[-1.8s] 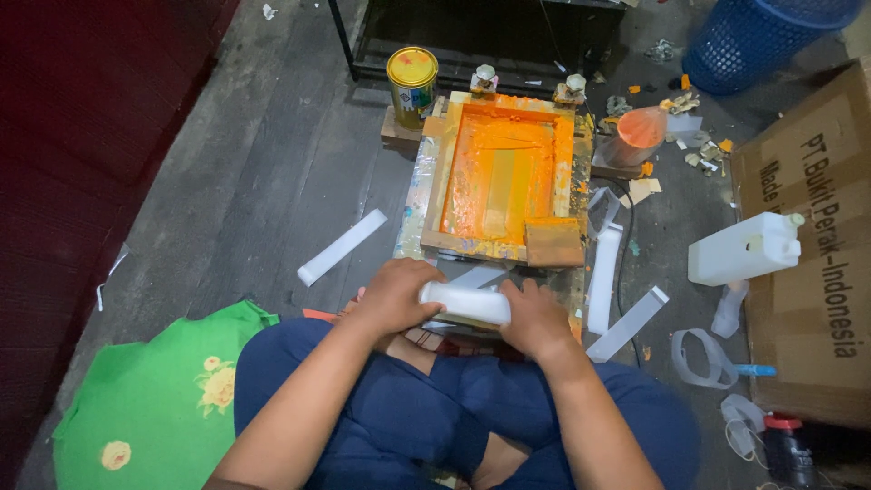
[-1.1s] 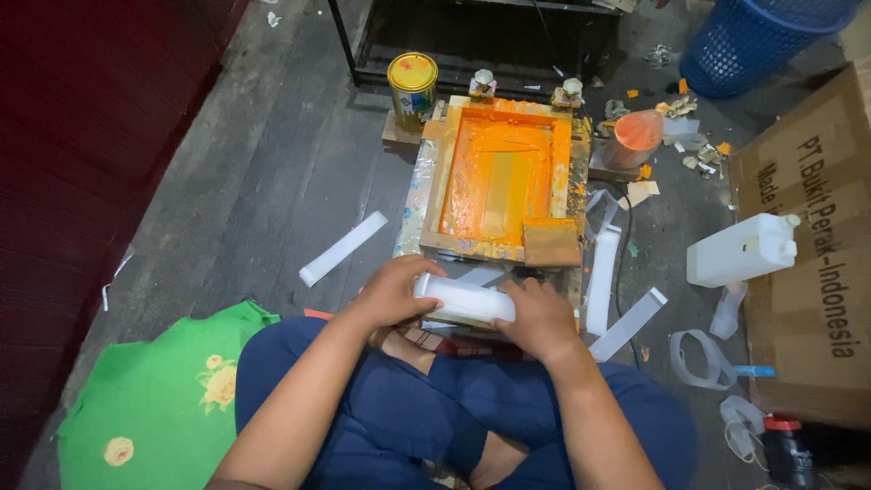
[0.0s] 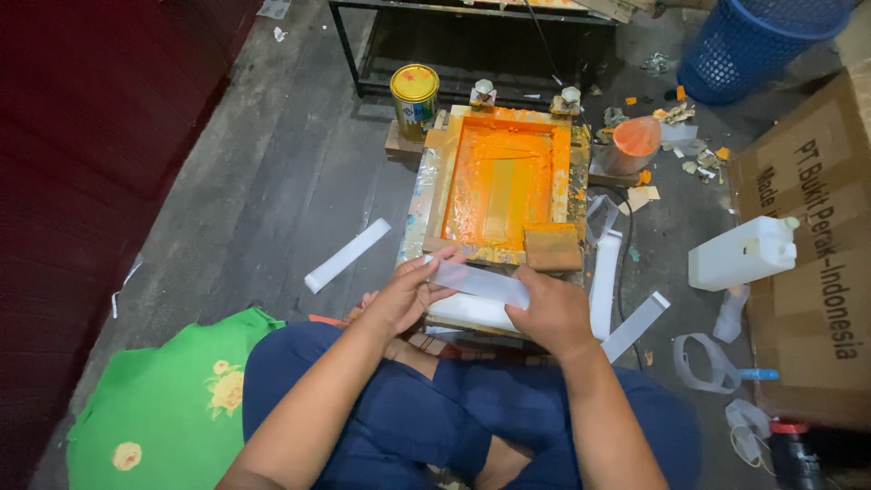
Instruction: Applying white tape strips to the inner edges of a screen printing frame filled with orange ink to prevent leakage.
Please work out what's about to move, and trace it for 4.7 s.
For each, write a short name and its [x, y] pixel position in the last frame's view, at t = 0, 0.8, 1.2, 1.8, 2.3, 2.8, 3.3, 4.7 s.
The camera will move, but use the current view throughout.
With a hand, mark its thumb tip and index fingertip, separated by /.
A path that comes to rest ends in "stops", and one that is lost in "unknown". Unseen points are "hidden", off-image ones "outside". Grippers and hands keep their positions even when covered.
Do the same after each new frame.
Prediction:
single translucent white strip: [479, 282] [482, 278] [489, 273] [492, 281] [517, 307] [532, 316] [534, 315] [462, 268]
left hand: [436, 259]/[454, 245] [426, 253]/[431, 255] [422, 250]/[429, 256] [422, 251]/[430, 261] [452, 275]/[460, 282] [464, 300]/[466, 297] [465, 300]/[466, 296] [409, 248]/[409, 247]
right hand: [512, 303]/[524, 287] [502, 302]/[518, 280] [544, 298]/[520, 250] [519, 297]/[507, 254] [475, 300]/[478, 271] [470, 296]/[465, 281] [474, 293]/[466, 281] [506, 275]/[498, 260]

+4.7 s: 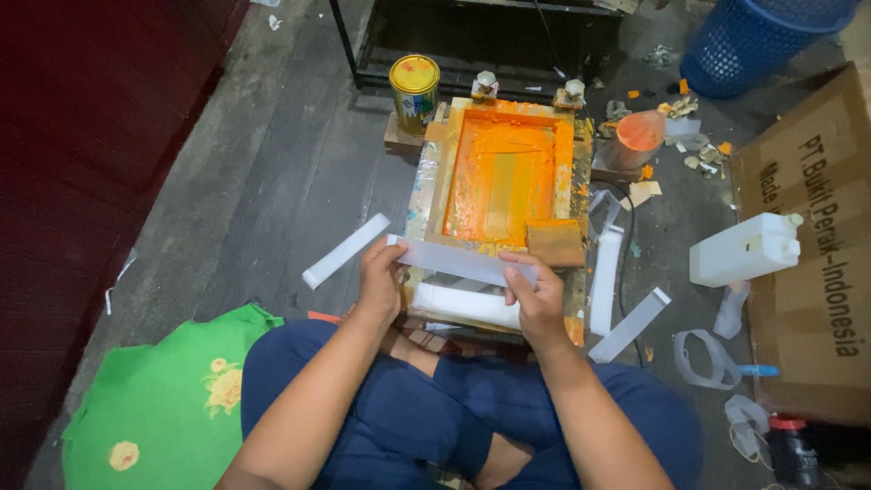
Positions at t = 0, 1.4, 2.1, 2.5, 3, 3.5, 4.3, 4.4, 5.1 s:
single translucent white strip: [463, 263] [472, 254] [476, 250] [476, 249] [474, 250] [454, 260] [448, 274] [442, 272] [459, 269]
left hand: [409, 242]/[409, 240] [417, 241]/[419, 242] [420, 239]/[418, 243] [414, 236]/[418, 238] [432, 243]/[434, 235] [476, 256]/[491, 238] [489, 273]/[500, 266] [490, 275]/[500, 266] [488, 276]/[493, 255]
right hand: [508, 269]/[500, 255] [540, 261]/[538, 251] [548, 257]/[551, 250] [548, 254]/[551, 249] [544, 255]/[548, 249] [526, 266]/[531, 266] [500, 285]/[507, 287] [503, 284]/[510, 285] [529, 271]/[538, 273]

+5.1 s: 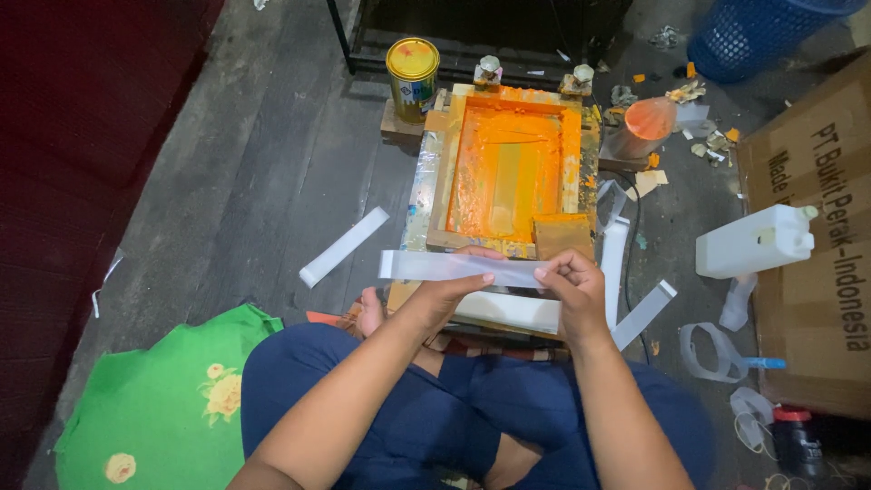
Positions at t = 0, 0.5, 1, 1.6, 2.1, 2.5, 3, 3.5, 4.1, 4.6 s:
single translucent white strip: [465, 268] [486, 266] [511, 261] [525, 258] [525, 255] [523, 247] [515, 242] [515, 242] [516, 232] [520, 242]
left hand: [497, 277]/[501, 254] [497, 276]/[500, 249] [493, 272]/[493, 245] [492, 269]/[489, 243] [481, 259]/[477, 236] [460, 242]/[455, 227] [447, 236]/[443, 224] [445, 237]/[440, 228] stops
right hand: [537, 269]/[546, 271] [560, 260]/[571, 260] [586, 252]/[595, 257] [604, 247]/[613, 253] [603, 247]/[612, 252] [600, 246]/[608, 250] [591, 246]/[596, 245] [590, 251]/[594, 246] [589, 249]/[593, 248] [606, 258]/[604, 251]

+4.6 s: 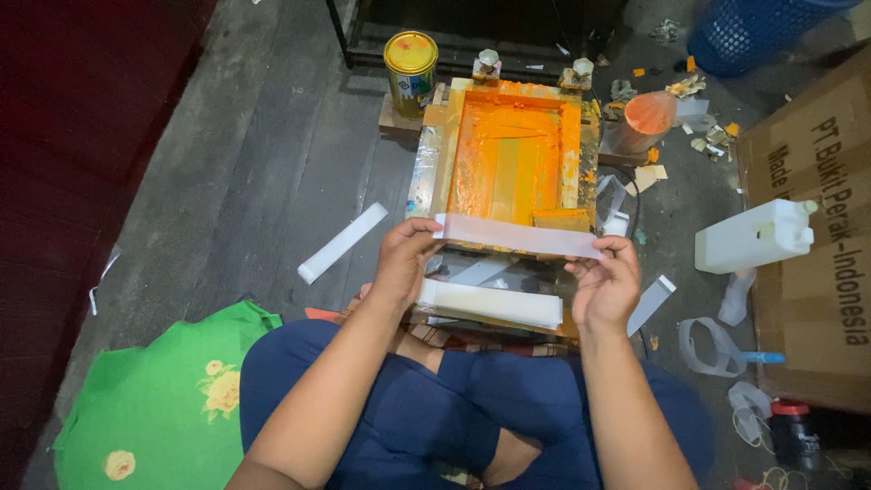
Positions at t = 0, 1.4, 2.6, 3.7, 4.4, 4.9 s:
single translucent white strip: [519, 237] [520, 241] [554, 277] [540, 274] [513, 258] [498, 243]
left hand: [440, 234]/[441, 228] [453, 237]/[441, 216] [485, 266]/[478, 241] [478, 276]/[488, 247] [442, 255]/[460, 235] [430, 246]/[448, 222]
right hand: [605, 253]/[603, 245] [593, 248]/[596, 225] [511, 270]/[509, 246] [516, 269]/[515, 250] [537, 256]/[539, 238] [563, 241]/[560, 231]

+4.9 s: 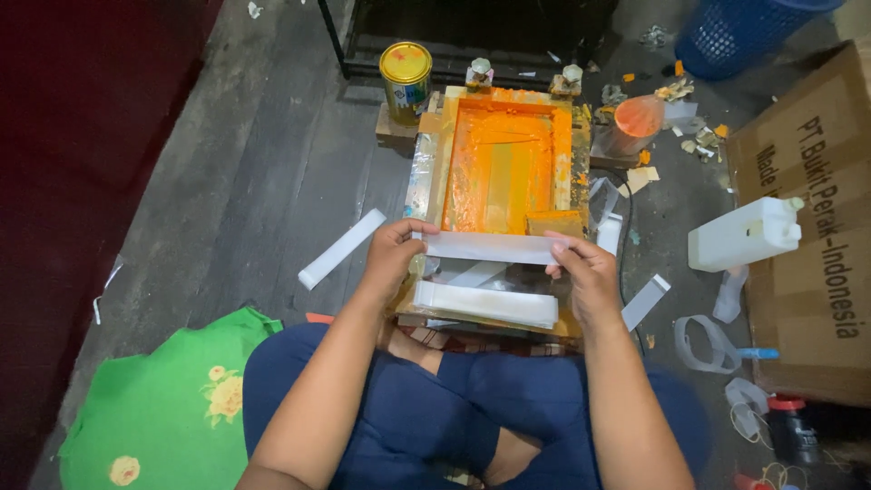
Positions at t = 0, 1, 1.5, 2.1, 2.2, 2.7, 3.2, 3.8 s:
single translucent white strip: [491, 248] [520, 270] [526, 299] [527, 320] [526, 323] [499, 329] [487, 291] [477, 287]
left hand: [425, 252]/[442, 229] [464, 301]/[467, 287] [495, 354]/[496, 338] [498, 374]/[506, 351] [497, 377]/[506, 353] [481, 381]/[483, 350] [463, 345]/[470, 318] [464, 310]/[467, 276]
right hand: [555, 245]/[552, 236] [571, 243]/[579, 237] [557, 259]/[564, 252] [552, 291]/[563, 268] [549, 297]/[560, 271] [521, 308]/[530, 275] [514, 254]/[516, 210] [535, 254]/[529, 200]

